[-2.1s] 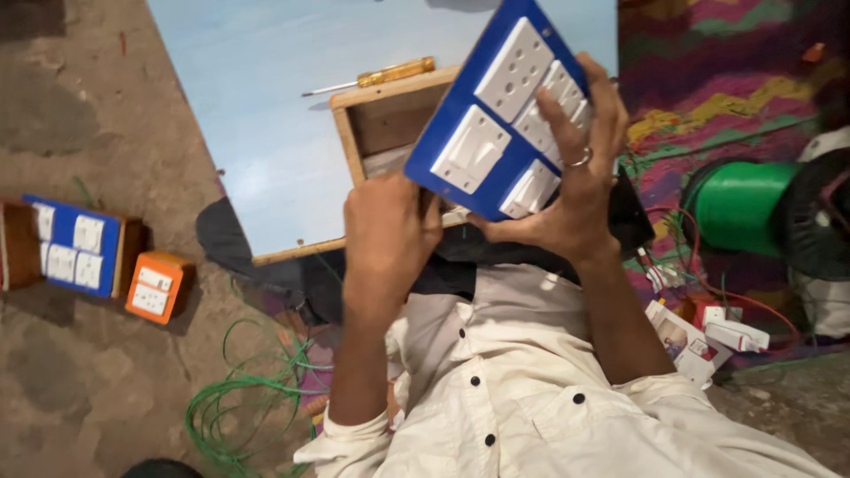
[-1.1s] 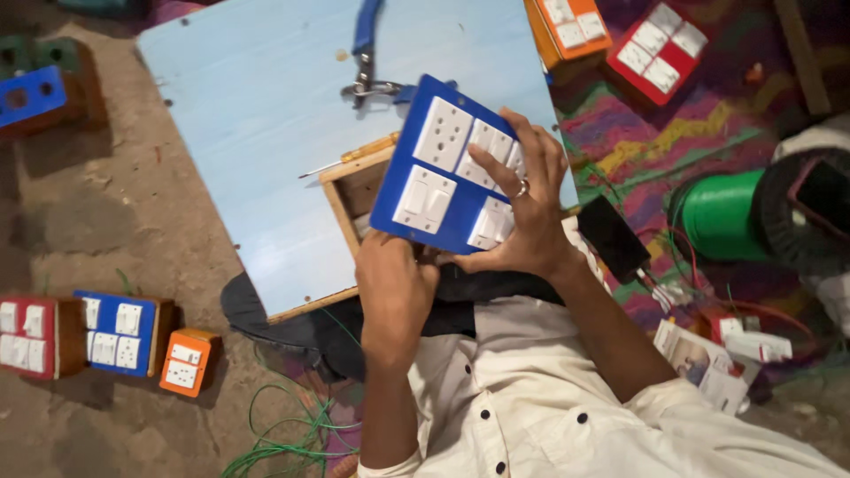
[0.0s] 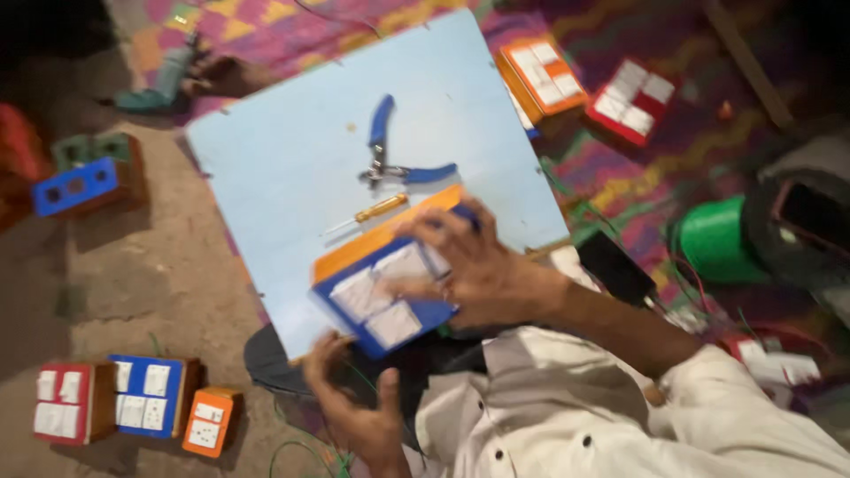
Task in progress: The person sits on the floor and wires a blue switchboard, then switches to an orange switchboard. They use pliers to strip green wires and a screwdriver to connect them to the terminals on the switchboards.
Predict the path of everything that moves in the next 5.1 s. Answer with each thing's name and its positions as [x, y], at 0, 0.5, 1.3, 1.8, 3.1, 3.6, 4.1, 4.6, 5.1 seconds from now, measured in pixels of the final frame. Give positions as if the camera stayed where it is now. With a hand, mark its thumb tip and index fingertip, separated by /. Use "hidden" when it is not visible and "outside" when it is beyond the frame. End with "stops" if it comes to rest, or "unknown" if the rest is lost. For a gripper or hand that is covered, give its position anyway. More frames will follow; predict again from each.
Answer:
blue switchboard: [396, 281] hidden hidden [161, 460] stops
orange switchboard panel: [542, 74] [542, 74] [535, 91] [603, 160] [413, 248] stops
wooden switchboard box: [525, 96] [525, 96] [523, 95] [586, 174] hidden hidden hidden hidden hidden
blue-handled pliers: [385, 159] [385, 159] [385, 159] [342, 140] [371, 162] stops
left hand: [391, 378]/[376, 379] [358, 341]/[334, 335] [375, 330]/[343, 297] [390, 161]/[363, 126] [314, 351]/[220, 340] [395, 280]/[347, 257] [222, 362]/[180, 355] [345, 297]/[330, 269] [349, 301]/[331, 269]
right hand: [426, 307]/[367, 281] [556, 89]/[561, 81] [527, 108]/[545, 85] [598, 208]/[626, 139] [617, 236]/[749, 119] [467, 266]/[459, 188] [622, 156]/[681, 76] [465, 204]/[478, 150] [464, 203]/[478, 149]

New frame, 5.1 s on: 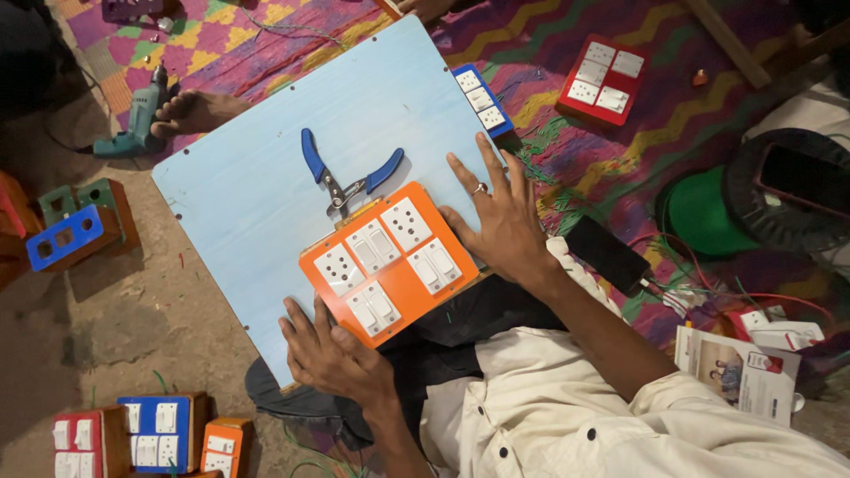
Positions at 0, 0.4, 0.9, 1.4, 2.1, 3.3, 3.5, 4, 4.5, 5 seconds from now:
orange switchboard panel: [388, 264] [388, 264] [388, 264] [383, 263] [388, 264] [357, 250] [321, 241] [309, 245] [318, 247] [329, 241]
left hand: [335, 327]/[316, 296] [336, 326]/[317, 297] [336, 326]/[317, 297] [381, 322]/[323, 301] [383, 313]/[343, 313] [315, 265]/[265, 247] [282, 267]/[245, 249] [271, 283]/[257, 259] [277, 282]/[266, 257] [287, 272]/[275, 250]
right hand: [442, 214]/[450, 158] [471, 202]/[510, 138] [480, 191]/[525, 129] [446, 294]/[436, 210] [452, 275]/[435, 226] [423, 180]/[425, 154] [417, 279]/[400, 275] [406, 317]/[393, 326] [369, 317]/[363, 308] [371, 188]/[370, 181]

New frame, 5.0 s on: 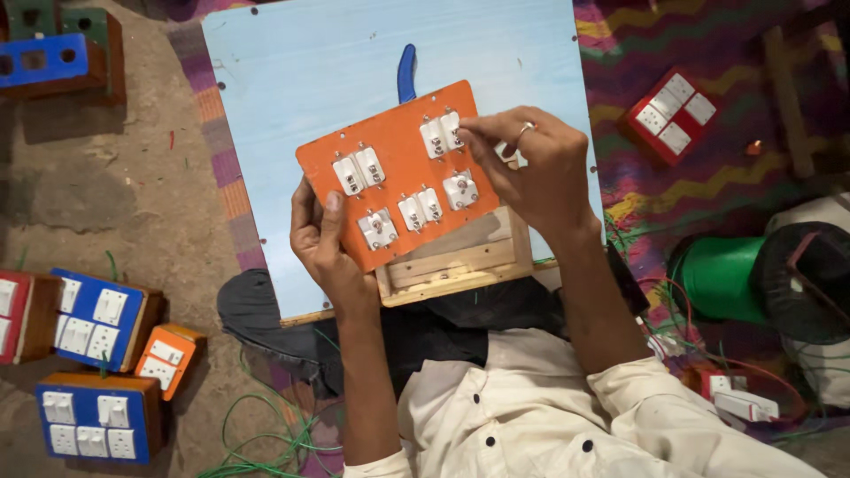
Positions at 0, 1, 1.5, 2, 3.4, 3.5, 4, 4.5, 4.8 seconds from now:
right hand: [465, 132]/[468, 124] [476, 141]/[478, 110] [450, 124]/[483, 144] [471, 144]/[478, 127] [467, 272]/[431, 272] [460, 271]/[432, 270] [464, 270]/[440, 265] [460, 261]/[444, 240] [413, 177]/[415, 165]

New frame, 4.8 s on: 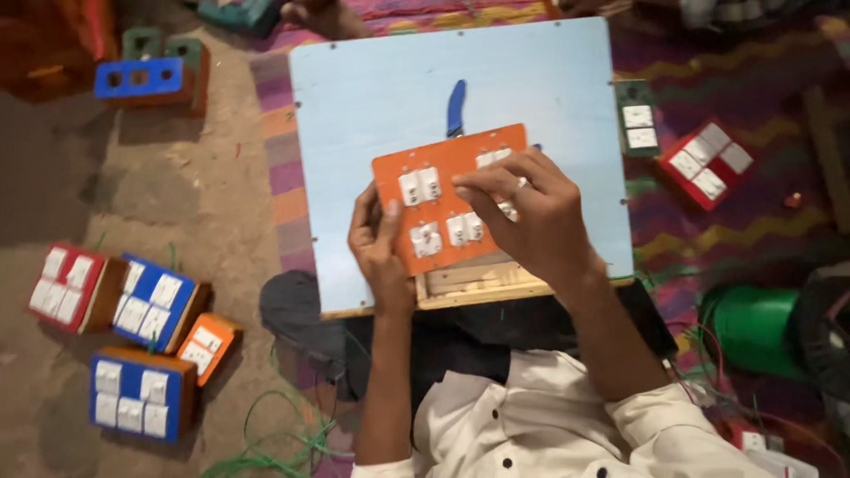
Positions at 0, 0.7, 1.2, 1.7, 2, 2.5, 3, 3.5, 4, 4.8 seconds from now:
orange switchboard panel: [454, 197] [458, 192] [462, 199] [461, 187] [466, 186] [452, 201] [502, 229] [495, 229] [498, 240] [498, 240]
yellow-handled screwdriver: hidden hidden hidden hidden hidden hidden [474, 176] [474, 176] [454, 182] [565, 214]
left hand: [394, 200]/[388, 176] [400, 195]/[395, 172] [407, 199]/[399, 175] [405, 196]/[395, 174] [415, 192]/[399, 172] [401, 203]/[388, 183] [433, 228]/[423, 203] [441, 229]/[423, 203] [489, 269]/[468, 241] [544, 229]/[522, 201]
right hand: [462, 191]/[466, 180] [423, 185]/[440, 176] [420, 189]/[427, 173] [812, 182]/[727, 175] [783, 311]/[706, 330] outside/[819, 131] [583, 252]/[587, 193] [545, 242]/[568, 195] [469, 169]/[462, 173] [581, 215]/[607, 186]

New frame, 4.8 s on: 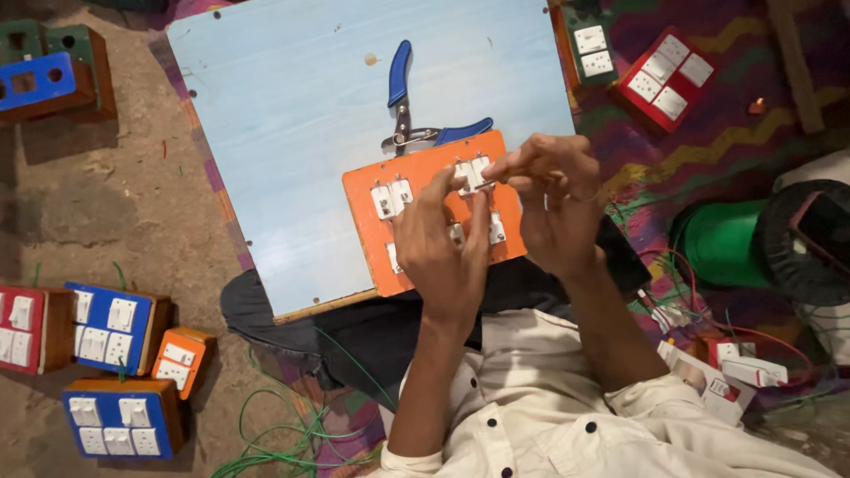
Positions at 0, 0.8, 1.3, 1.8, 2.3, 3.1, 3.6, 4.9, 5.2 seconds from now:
yellow-handled screwdriver: [498, 177] [501, 184] [497, 183] [497, 181] [493, 173] [420, 200] [425, 187] [406, 218] [410, 207]
left hand: [481, 193]/[450, 168] [470, 187]/[435, 168] [471, 192]/[438, 170] [468, 190]/[437, 170] [469, 207]/[421, 189] [417, 211]/[366, 194] [415, 208]/[368, 198] [415, 216]/[368, 200] [424, 218]/[370, 201]
right hand: [515, 175]/[535, 141] [503, 178]/[487, 156] [487, 189]/[482, 154] [494, 181]/[504, 143] [496, 177]/[500, 137] [436, 200]/[412, 197] [423, 213]/[407, 187] [399, 214]/[387, 187] [409, 215]/[388, 193]

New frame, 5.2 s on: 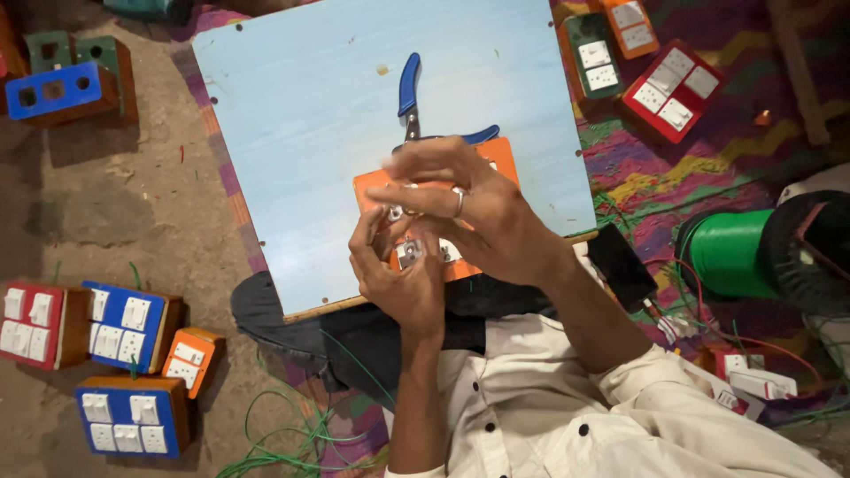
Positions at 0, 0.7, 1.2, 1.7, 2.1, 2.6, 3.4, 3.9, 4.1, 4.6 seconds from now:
blue-handled pliers: [416, 119] [416, 119] [416, 119] [416, 119] [522, 69] [550, 257] [539, 280] [511, 187] [451, 82] [423, 83]
yellow-handled screwdriver: [417, 212] [520, 273] [477, 225] [437, 181] [407, 147] stops
long green wire: [282, 443] [258, 457] [269, 466] [286, 442] [301, 433] [348, 395] [310, 409] [277, 435] [268, 440] [268, 448]
left hand: [431, 223]/[378, 205] [346, 354]/[342, 369] [444, 354]/[447, 344] [438, 314]/[451, 297] [470, 275]/[473, 245] [516, 242]/[506, 228] [506, 263]/[458, 293] [486, 245]/[424, 273] [433, 222]/[441, 212] [552, 267]/[553, 259]
right hand: [416, 220]/[395, 198] [497, 283]/[495, 282] [458, 334]/[443, 329] [392, 156]/[366, 130] [516, 95]/[530, 23] [524, 275]/[528, 236] [532, 300]/[512, 259] [504, 213]/[488, 166] [442, 126]/[442, 54] [601, 212]/[605, 209]

